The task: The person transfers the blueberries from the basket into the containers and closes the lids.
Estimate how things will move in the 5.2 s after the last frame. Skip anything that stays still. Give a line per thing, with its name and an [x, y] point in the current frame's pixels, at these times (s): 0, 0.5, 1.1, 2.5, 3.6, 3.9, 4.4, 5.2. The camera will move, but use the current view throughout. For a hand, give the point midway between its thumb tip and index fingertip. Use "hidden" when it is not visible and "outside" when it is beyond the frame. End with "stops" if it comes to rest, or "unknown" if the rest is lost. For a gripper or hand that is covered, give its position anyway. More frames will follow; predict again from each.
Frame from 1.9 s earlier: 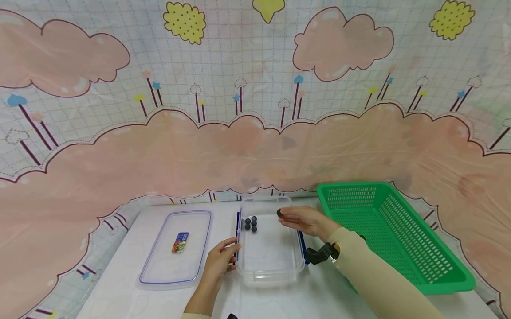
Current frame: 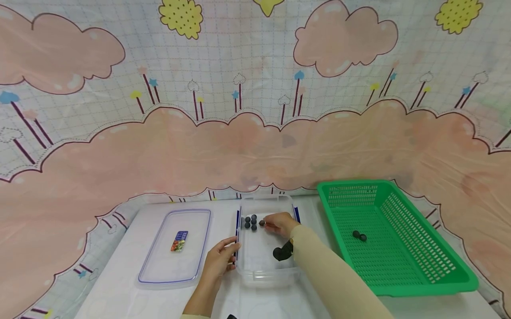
dark blueberry: [262, 223] [262, 213] stops
dark blueberry: [363, 237] [363, 237] hidden [362, 237] [356, 222] [348, 219] [340, 219] [323, 216]
right hand: [259, 220] [259, 218] [308, 202] [355, 235] [352, 221] [343, 219] [333, 215] [317, 215]

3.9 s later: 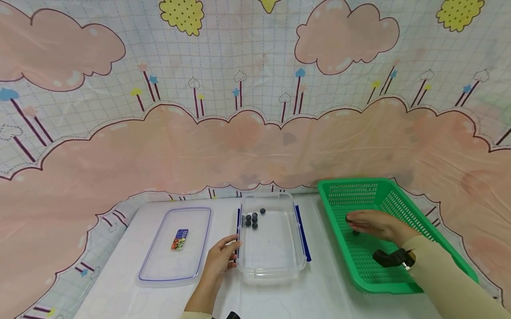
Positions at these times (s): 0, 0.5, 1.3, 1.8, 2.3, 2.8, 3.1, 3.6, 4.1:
dark blueberry: [348, 217] [340, 217] [324, 214] [306, 214] [288, 215] [275, 215] [270, 216] [266, 217] [266, 221]
right hand: [343, 217] [333, 214] [317, 213] [302, 211] [283, 213] [269, 212] [263, 213] [259, 216] [259, 219]

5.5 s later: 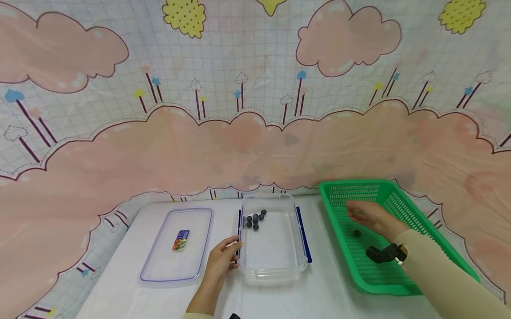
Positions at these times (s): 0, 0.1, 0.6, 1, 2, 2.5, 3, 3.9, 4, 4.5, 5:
dark blueberry: [357, 233] [357, 233] [357, 233] [357, 234] [356, 230] [348, 222] [344, 217] [327, 210] [322, 210] [310, 212] [295, 215]
right hand: [342, 203] [348, 209] [352, 225] [349, 230] [349, 226] [343, 221] [336, 215] [320, 207] [316, 208] [303, 211] [289, 212]

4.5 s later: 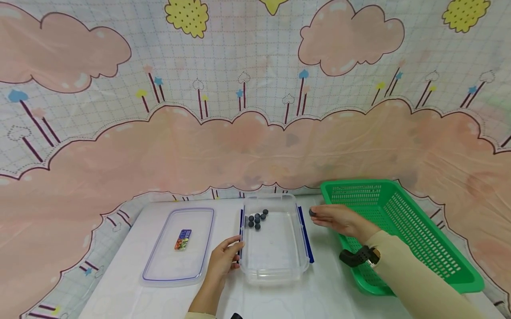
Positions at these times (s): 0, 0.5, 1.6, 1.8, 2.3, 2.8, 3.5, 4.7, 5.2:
dark blueberry: [312, 212] [297, 214] [273, 215] [268, 216] [263, 223] [265, 223] [264, 222] hidden [263, 220]
left hand: [237, 240] [237, 240] [237, 240] [237, 240] [237, 240] [237, 239] [238, 240] [203, 228] [159, 230]
right hand: [305, 210] [291, 212] [267, 214] [263, 216] [257, 223] [260, 222] [260, 221] [234, 218] [196, 264]

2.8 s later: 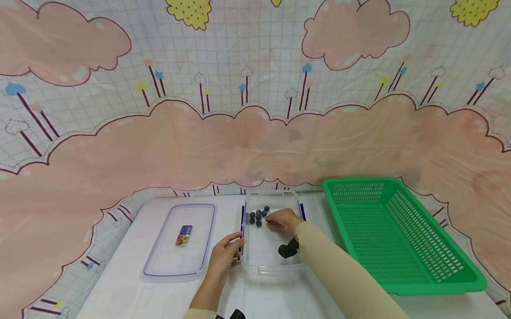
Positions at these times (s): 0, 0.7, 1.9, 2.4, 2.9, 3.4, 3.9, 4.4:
left hand: [238, 236] [239, 236] [204, 224] [159, 226] [158, 230] [156, 232] [154, 238] [150, 239]
right hand: [261, 219] [261, 218] [235, 215] [196, 260] stops

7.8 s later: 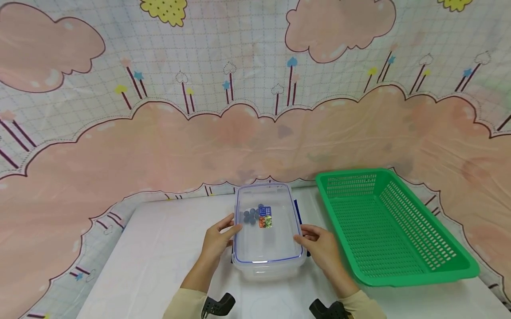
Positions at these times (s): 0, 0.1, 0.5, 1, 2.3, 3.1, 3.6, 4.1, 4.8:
left hand: [232, 220] [233, 220] [234, 221] [233, 220] [233, 223] [228, 228] [228, 229] [232, 228] [234, 228]

